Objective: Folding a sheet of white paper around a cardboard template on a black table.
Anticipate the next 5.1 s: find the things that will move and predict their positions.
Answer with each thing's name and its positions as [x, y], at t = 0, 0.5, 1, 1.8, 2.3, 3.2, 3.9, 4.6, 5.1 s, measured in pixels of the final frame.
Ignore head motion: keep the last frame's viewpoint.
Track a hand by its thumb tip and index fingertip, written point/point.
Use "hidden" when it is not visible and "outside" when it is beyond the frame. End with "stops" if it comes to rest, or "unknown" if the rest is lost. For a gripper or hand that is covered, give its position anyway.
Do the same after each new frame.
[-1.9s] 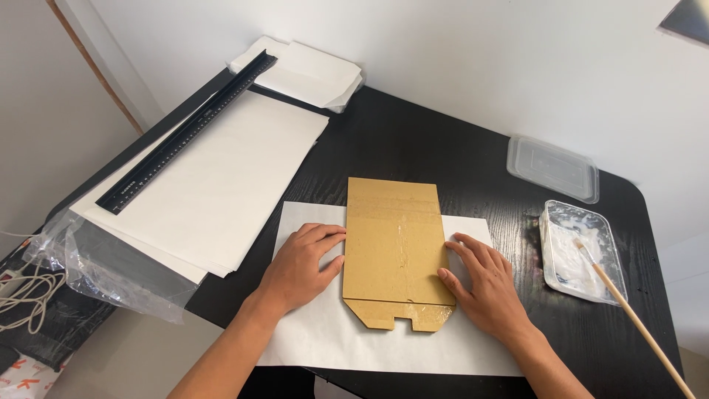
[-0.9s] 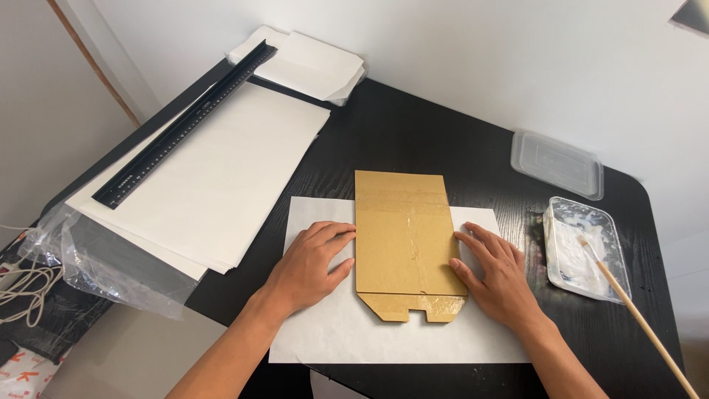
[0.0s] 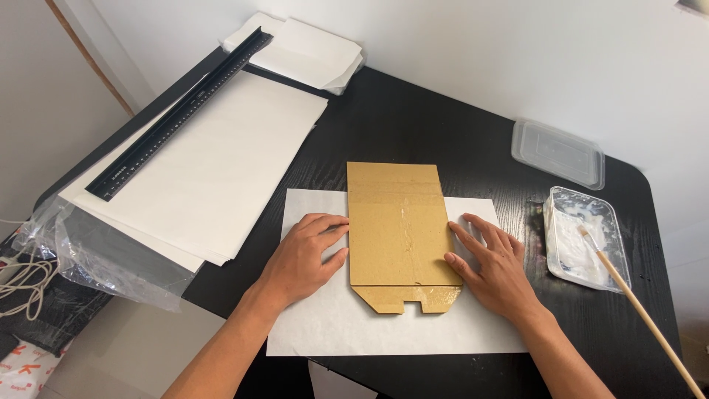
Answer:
brown cardboard template: [400, 235] [400, 236] [402, 237] [406, 241] [406, 245] [430, 247] stops
white paper sheet: [363, 323] [363, 323] [363, 323] [363, 323] [363, 323] [336, 292] [385, 317] [386, 267] [350, 307]
left hand: [347, 247]/[348, 227] [350, 249]/[350, 227] [350, 249]/[349, 227] [352, 249]/[350, 228] [352, 247]/[348, 230] [309, 248]/[290, 200] [403, 241]/[400, 240] [494, 341]/[499, 319] [465, 368]/[452, 305]

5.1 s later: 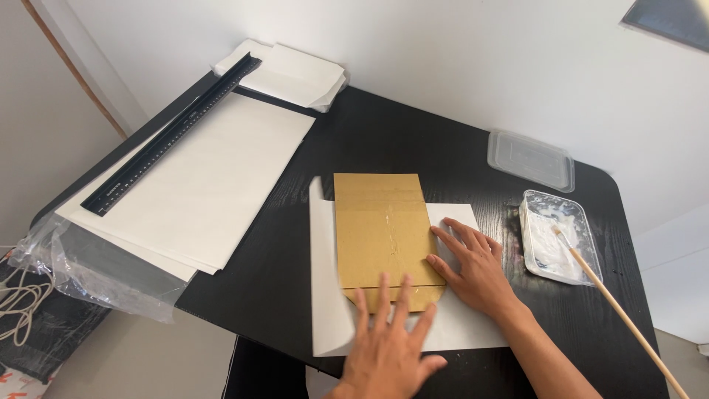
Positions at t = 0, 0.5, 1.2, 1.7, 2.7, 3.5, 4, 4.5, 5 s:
white paper sheet: [338, 310] [354, 324] [353, 322] [353, 322] [353, 322] [353, 322] [352, 321] [330, 306] [321, 287]
left hand: [448, 362]/[434, 302] [335, 255]/[331, 234] [331, 257]/[335, 241] [325, 258]/[335, 240] [323, 259]/[335, 239] [322, 259]/[335, 238] [313, 253]/[287, 213] [308, 256]/[295, 210] [308, 240]/[298, 251]

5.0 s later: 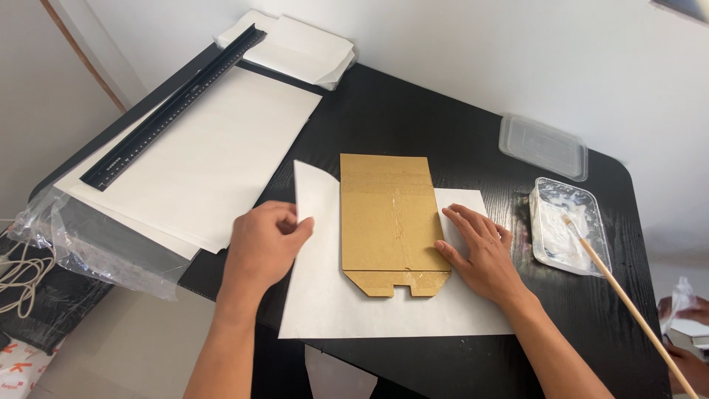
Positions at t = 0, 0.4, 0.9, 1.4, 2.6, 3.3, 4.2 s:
white paper sheet: [325, 272] [377, 300] [381, 273] [381, 272] [379, 265] [383, 270] [385, 273]
left hand: [313, 224]/[302, 235] [391, 229]/[392, 231] [389, 225]/[390, 213] [395, 221]/[378, 191] [352, 234]/[346, 209] [375, 242]/[379, 219] [376, 244]/[379, 219]
right hand: [434, 241]/[442, 212] [434, 243]/[436, 215] [435, 243]/[434, 213] [432, 243]/[435, 215] [430, 246]/[435, 215] [432, 243]/[444, 211] [480, 240]/[494, 225]

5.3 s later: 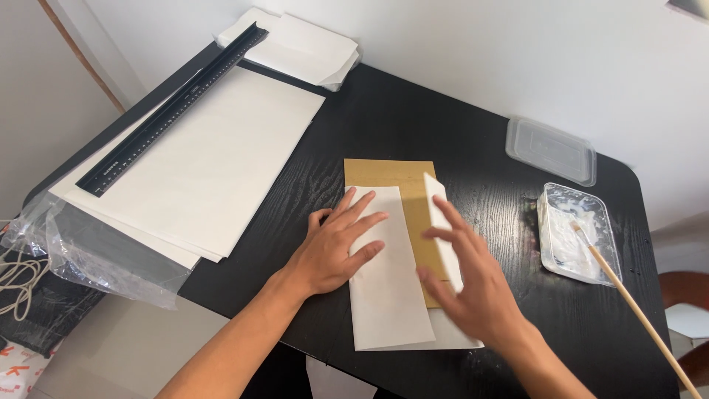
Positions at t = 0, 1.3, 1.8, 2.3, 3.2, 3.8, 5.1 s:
brown cardboard template: [415, 224] [400, 232] [398, 226] stops
white paper sheet: [390, 279] [369, 321] [362, 313] stops
left hand: [382, 245]/[388, 220] [354, 266]/[347, 243] [332, 230]/[339, 219] [344, 236]/[342, 220] stops
right hand: [416, 273]/[419, 241] [462, 239]/[453, 226] [457, 236]/[449, 222] [454, 241]/[448, 225] stops

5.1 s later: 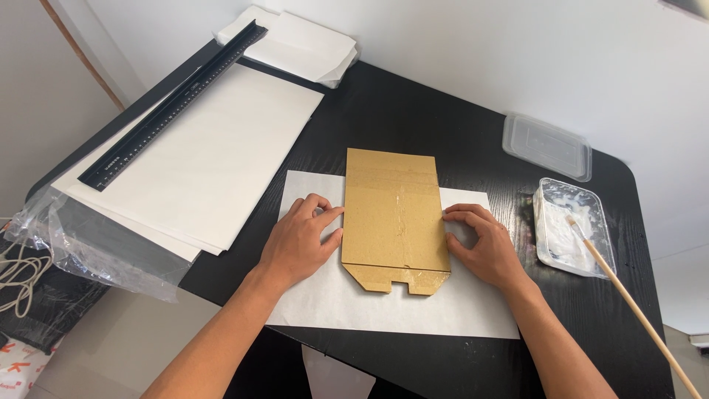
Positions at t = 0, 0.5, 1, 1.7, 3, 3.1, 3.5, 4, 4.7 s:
brown cardboard template: [393, 219] [394, 221] [394, 221] [394, 220] [420, 218] stops
white paper sheet: [359, 304] [359, 304] [359, 304] [354, 304] [388, 293] [385, 289] [376, 267] stops
left hand: [343, 230]/[339, 214] [343, 230]/[339, 214] [343, 230]/[339, 214] [320, 219]/[301, 186] [397, 227]/[395, 229] [401, 225]/[396, 227] [398, 216]/[378, 182] [397, 216]/[379, 188] [408, 216]/[387, 188]

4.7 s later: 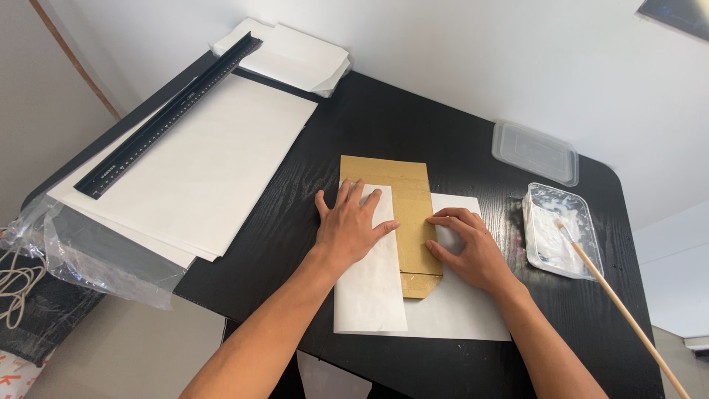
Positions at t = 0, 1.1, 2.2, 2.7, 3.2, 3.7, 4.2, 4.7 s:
brown cardboard template: [411, 224] [387, 227] stops
white paper sheet: [370, 274] [361, 312] stops
left hand: [398, 222]/[379, 194] [365, 260]/[341, 226] [376, 289]/[335, 232] [373, 303]/[335, 232] stops

